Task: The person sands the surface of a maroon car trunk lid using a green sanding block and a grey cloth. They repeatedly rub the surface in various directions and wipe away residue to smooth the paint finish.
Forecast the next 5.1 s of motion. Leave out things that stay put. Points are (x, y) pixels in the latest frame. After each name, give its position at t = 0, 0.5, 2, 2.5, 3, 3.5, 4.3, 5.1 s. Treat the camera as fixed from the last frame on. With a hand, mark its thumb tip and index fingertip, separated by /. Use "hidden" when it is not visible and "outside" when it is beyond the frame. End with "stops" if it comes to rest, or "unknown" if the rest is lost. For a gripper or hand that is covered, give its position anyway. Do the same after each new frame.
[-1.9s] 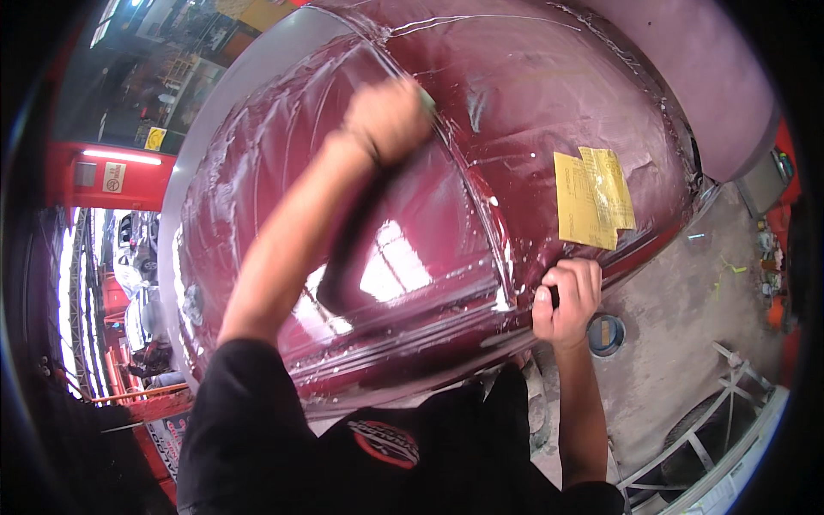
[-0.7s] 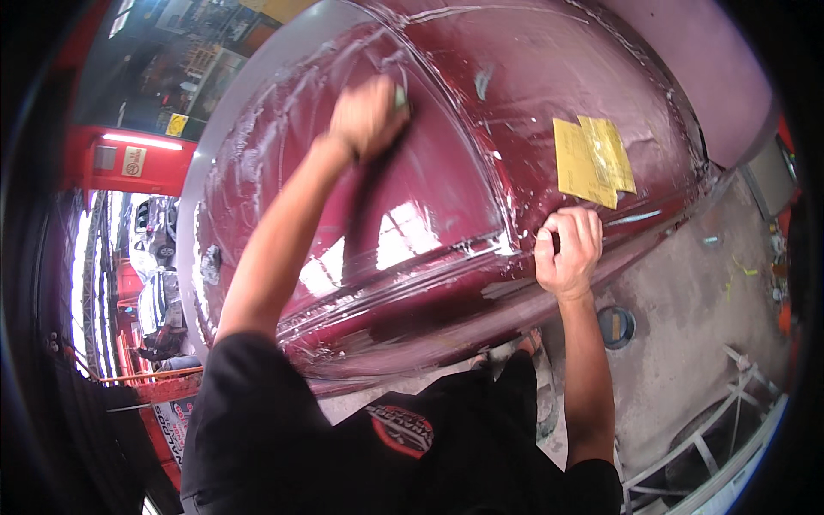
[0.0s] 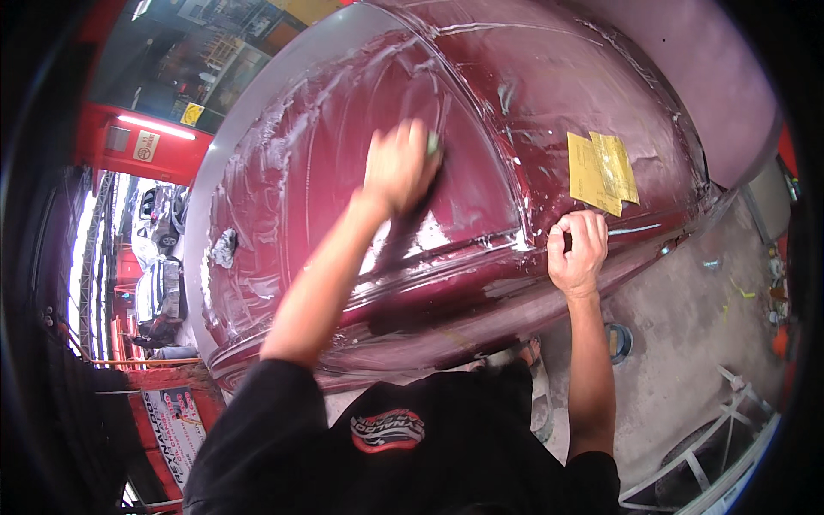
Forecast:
green sanding block: (431, 143) (392, 59) (300, 134) (269, 172) (330, 274) (348, 139) (446, 221) (503, 195)
left hand: (437, 155)/(419, 138) (398, 67)/(380, 67) (310, 140)/(291, 139) (280, 176)/(263, 177) (338, 272)/(317, 253) (354, 151)/(334, 143) (444, 235)/(435, 211) (504, 206)/(482, 189)
right hand: (557, 228)/(564, 227) (553, 239)/(559, 234) (565, 230)/(569, 229) (571, 234)/(575, 232) (568, 231)/(571, 228) (566, 229)/(570, 228) (557, 231)/(564, 227) (536, 215)/(544, 215)

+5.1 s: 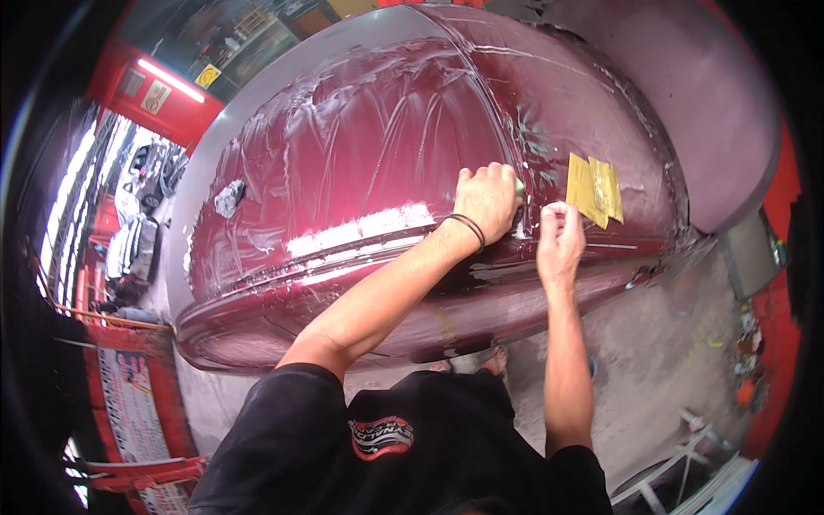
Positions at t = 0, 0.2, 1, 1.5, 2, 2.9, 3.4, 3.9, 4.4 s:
green sanding block: (518, 188) (485, 180) (473, 189) (474, 102) (435, 108) (443, 187) (454, 98) (484, 51) (508, 150)
crumpled grey cloth: (229, 198) (229, 198) (241, 186) (296, 151) (384, 71) (214, 230) (208, 237) (209, 233) (205, 245)
left hand: (517, 197)/(501, 180) (473, 140)/(484, 169) (253, 180)/(233, 179) (313, 151)/(310, 135) (400, 80)/(394, 77) (218, 228)/(208, 226) (212, 232)/(205, 232) (213, 229)/(206, 226) (209, 240)/(201, 238)
right hand: (543, 209)/(549, 211) (491, 180)/(506, 168) (469, 206)/(489, 190) (468, 112)/(488, 102) (431, 124)/(447, 111) (437, 194)/(444, 176) (449, 112)/(463, 99) (473, 58)/(493, 49) (500, 156)/(513, 145)

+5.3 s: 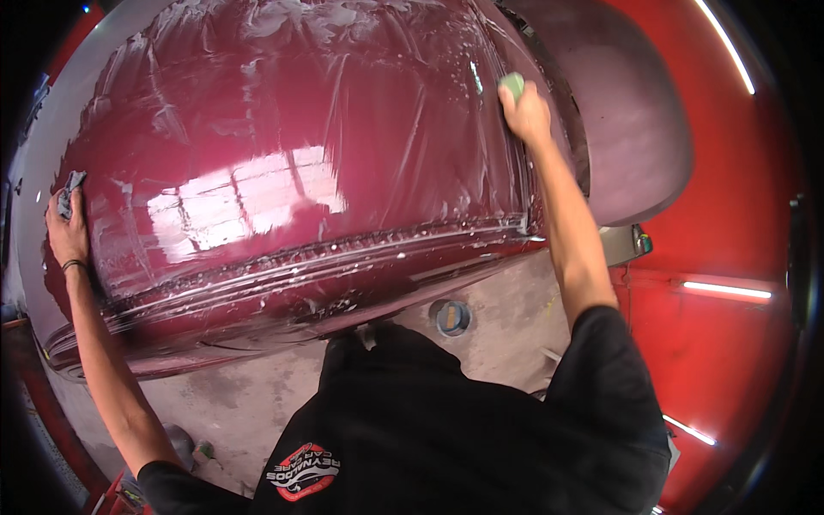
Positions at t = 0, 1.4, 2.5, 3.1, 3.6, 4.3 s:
green sanding block: (512, 86) (161, 167) (410, 73) (368, 146) (294, 19) outside
crumpled grey cloth: (70, 194) (61, 227) (52, 274) (57, 253) stops
left hand: (75, 189)/(63, 189) (64, 225)/(53, 221) (54, 269)/(46, 264) (58, 250)/(47, 246) (56, 254)/(46, 250) (59, 257)/(48, 251)
right hand: (502, 86)/(522, 90) (171, 190)/(187, 160) (402, 87)/(414, 71) (362, 152)/(366, 125) (287, 33)/(306, 14) (254, 12)/outside

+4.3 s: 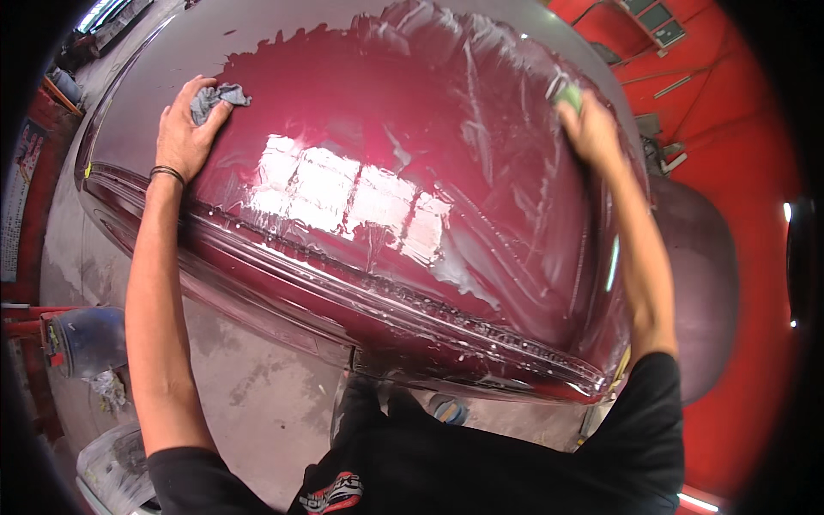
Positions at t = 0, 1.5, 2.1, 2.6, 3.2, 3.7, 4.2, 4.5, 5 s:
green sanding block: (568, 97) (469, 46) outside (328, 75) (531, 303) (461, 292) (476, 290) (521, 307) (490, 276)
crumpled grey cloth: (218, 100) (232, 96) (239, 93) (236, 94) (244, 85) hidden hidden hidden (222, 87)
left hand: (224, 103)/(211, 83) (240, 100)/(220, 77) (246, 99)/(228, 74) (244, 101)/(224, 79) (251, 88)/(231, 70) (223, 91)/(216, 93) (230, 92)/(221, 93) (225, 88)/(212, 89) (226, 90)/(210, 69)
right hand: (561, 105)/(577, 103) (460, 58)/(484, 48) (446, 0)/outside (326, 96)/(345, 68) (524, 315)/(536, 287) (458, 306)/(458, 276) (475, 309)/(482, 276) (513, 319)/(525, 291) (480, 290)/(497, 265)

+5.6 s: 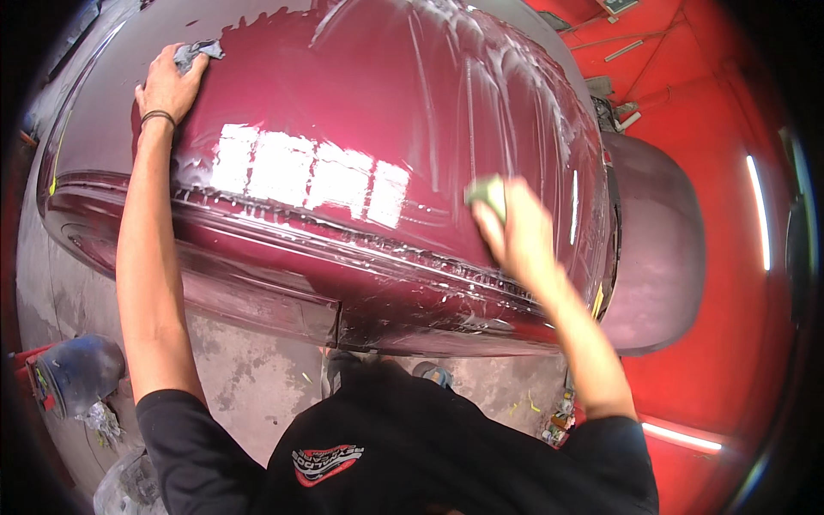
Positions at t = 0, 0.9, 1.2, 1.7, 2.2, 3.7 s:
green sanding block: (488, 194) (488, 150) (519, 34) (538, 128) (535, 206) (558, 214)
crumpled grey cloth: (197, 54) (200, 59) (207, 54) (192, 62) (187, 62) (214, 51)
left hand: (204, 55)/(183, 47) (204, 58)/(185, 52) (212, 54)/(192, 48) (198, 64)/(180, 56) (484, 230)/(475, 197) (224, 64)/(206, 50)
right hand: (477, 210)/(496, 191) (479, 167)/(499, 148) (507, 41)/(528, 43) (528, 134)/(543, 129) (530, 203)/(541, 193) (553, 222)/(562, 210)

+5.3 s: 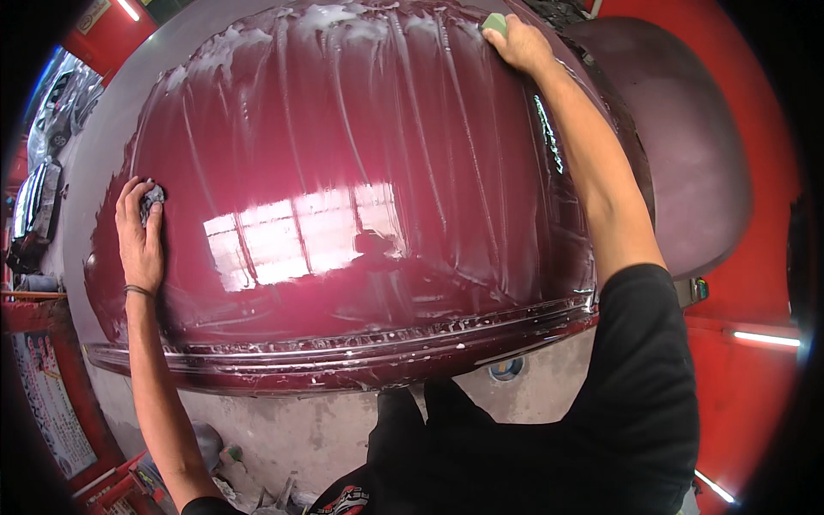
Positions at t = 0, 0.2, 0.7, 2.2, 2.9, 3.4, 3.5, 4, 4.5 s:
green sanding block: (496, 26) (496, 137) (514, 28) (448, 56) (440, 44) (502, 36) (490, 26) (538, 107) (496, 212)
crumpled grey cloth: (151, 202) (135, 222) (146, 206) (142, 211) (139, 215) (144, 205) (142, 209) (137, 212) (116, 248)
left hand: (150, 211)/(143, 188) (141, 224)/(133, 202) (142, 216)/(137, 194) (147, 213)/(138, 191) (148, 209)/(139, 189) (147, 208)/(140, 187) (148, 207)/(140, 186) (141, 212)/(135, 192) (183, 222)/(165, 200)
right hand: (477, 36)/(500, 30) (495, 155)/(504, 135) (497, 38)/(518, 36) (441, 73)/(455, 61) (436, 61)/(460, 49) (486, 45)/(511, 40) (482, 35)/(508, 28) (526, 115)/(545, 108) (479, 213)/(502, 197)

